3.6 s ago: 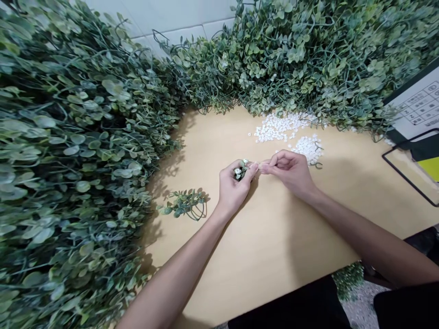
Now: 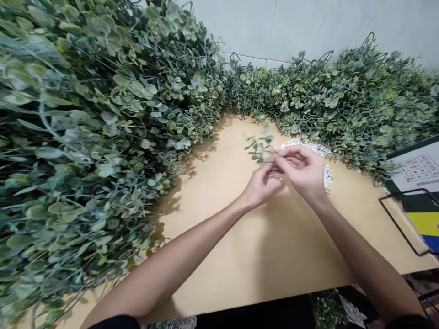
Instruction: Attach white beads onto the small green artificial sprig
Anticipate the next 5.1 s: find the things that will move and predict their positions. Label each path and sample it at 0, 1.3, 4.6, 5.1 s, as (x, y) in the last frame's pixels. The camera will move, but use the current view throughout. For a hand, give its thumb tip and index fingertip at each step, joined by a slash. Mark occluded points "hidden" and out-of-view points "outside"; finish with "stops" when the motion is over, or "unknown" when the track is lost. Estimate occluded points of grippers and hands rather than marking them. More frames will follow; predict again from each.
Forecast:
small green artificial sprig: (261, 147) (282, 164) (283, 175) (284, 175)
right hand: (274, 160)/(276, 159) (321, 165)/(315, 164) unknown

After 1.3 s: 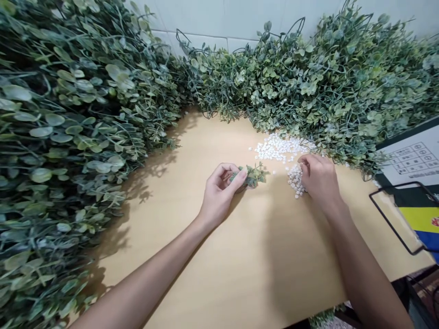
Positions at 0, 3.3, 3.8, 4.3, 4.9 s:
small green artificial sprig: (251, 175) (253, 190) (254, 190) (251, 182) (234, 149)
left hand: (246, 175)/(238, 176) (253, 179)/(245, 170) (254, 179)/(244, 167) (242, 166)/(240, 164) (223, 140)/(226, 138)

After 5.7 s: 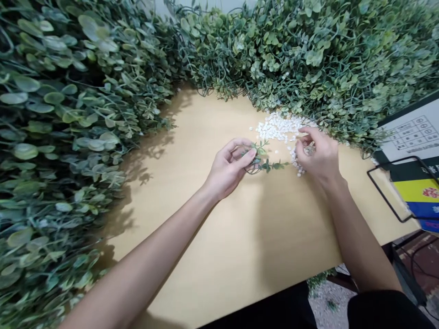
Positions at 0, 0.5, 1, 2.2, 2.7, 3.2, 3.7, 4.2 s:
small green artificial sprig: (261, 159) (264, 162) (263, 162) (260, 177) (260, 176) (251, 185) (257, 189) (258, 188)
left hand: (259, 153)/(251, 148) (259, 155)/(252, 149) (259, 154)/(255, 152) (263, 158)/(259, 169) (265, 159)/(260, 167) (261, 155)/(253, 168) (266, 159)/(258, 173) (265, 161)/(258, 173)
right hand: (300, 142)/(298, 131) (304, 146)/(300, 133) (301, 146)/(296, 141) (272, 154)/(275, 148) (274, 150)/(274, 147) (281, 176)/(276, 172) (271, 159)/(276, 157) (270, 162)/(276, 155)

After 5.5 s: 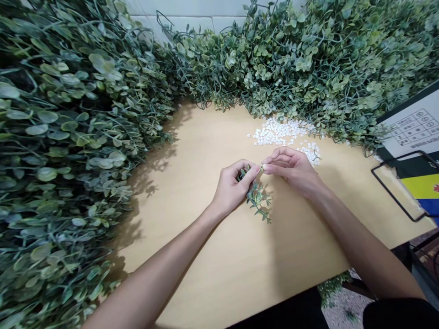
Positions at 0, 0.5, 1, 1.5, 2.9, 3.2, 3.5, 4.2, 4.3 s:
right hand: (267, 171)/(273, 160) (265, 171)/(273, 163) (263, 171)/(270, 166) (265, 171)/(270, 167) (264, 174)/(273, 164) (261, 173)/(272, 162) (261, 172)/(272, 164) (257, 174)/(272, 169) (257, 174)/(272, 169)

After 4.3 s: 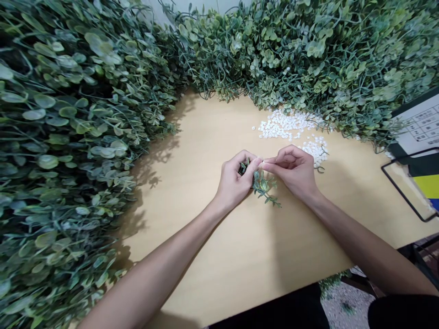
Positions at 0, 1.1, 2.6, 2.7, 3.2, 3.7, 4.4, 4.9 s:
small green artificial sprig: (261, 183) (253, 159) (257, 170) stops
small white bead: hidden (248, 141) (253, 153) stops
left hand: (265, 160)/(257, 169) (257, 154)/(249, 146) (264, 157)/(255, 172) stops
right hand: (263, 167)/(278, 163) (271, 165)/(258, 164) (272, 154)/(276, 151) (272, 154)/(276, 151) (271, 156)/(275, 152) stops

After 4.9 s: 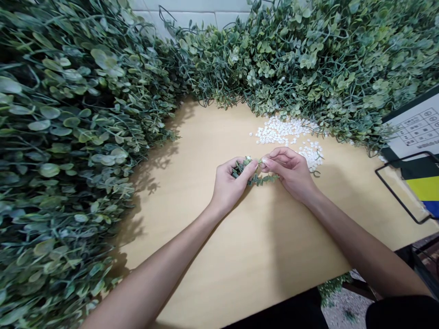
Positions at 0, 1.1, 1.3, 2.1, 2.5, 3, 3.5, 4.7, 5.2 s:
small green artificial sprig: (252, 174) (251, 183) (252, 183) (251, 165) (247, 162) (246, 165) (246, 166) (244, 169) (245, 169)
small white bead: (248, 158) (250, 163) (250, 163) (241, 152) (238, 151) (241, 154) (243, 159) (241, 162) (242, 163)
small white bead: (264, 160) hidden hidden hidden hidden hidden (256, 157) (252, 160) (252, 161)
left hand: (260, 161)/(251, 177) (264, 164)/(253, 177) (263, 165)/(253, 177) (269, 175)/(249, 154) (263, 169)/(246, 155) (264, 168)/(246, 162) (264, 166)/(257, 163) (265, 167)/(259, 172) (265, 167)/(258, 173)
right hand: (266, 164)/(270, 158) (265, 171)/(272, 164) (264, 172)/(272, 165) (314, 130)/(319, 126) (303, 145)/(301, 137) (301, 147)/(298, 142) (294, 144)/(297, 138) (269, 162)/(270, 158) (268, 166)/(270, 159)

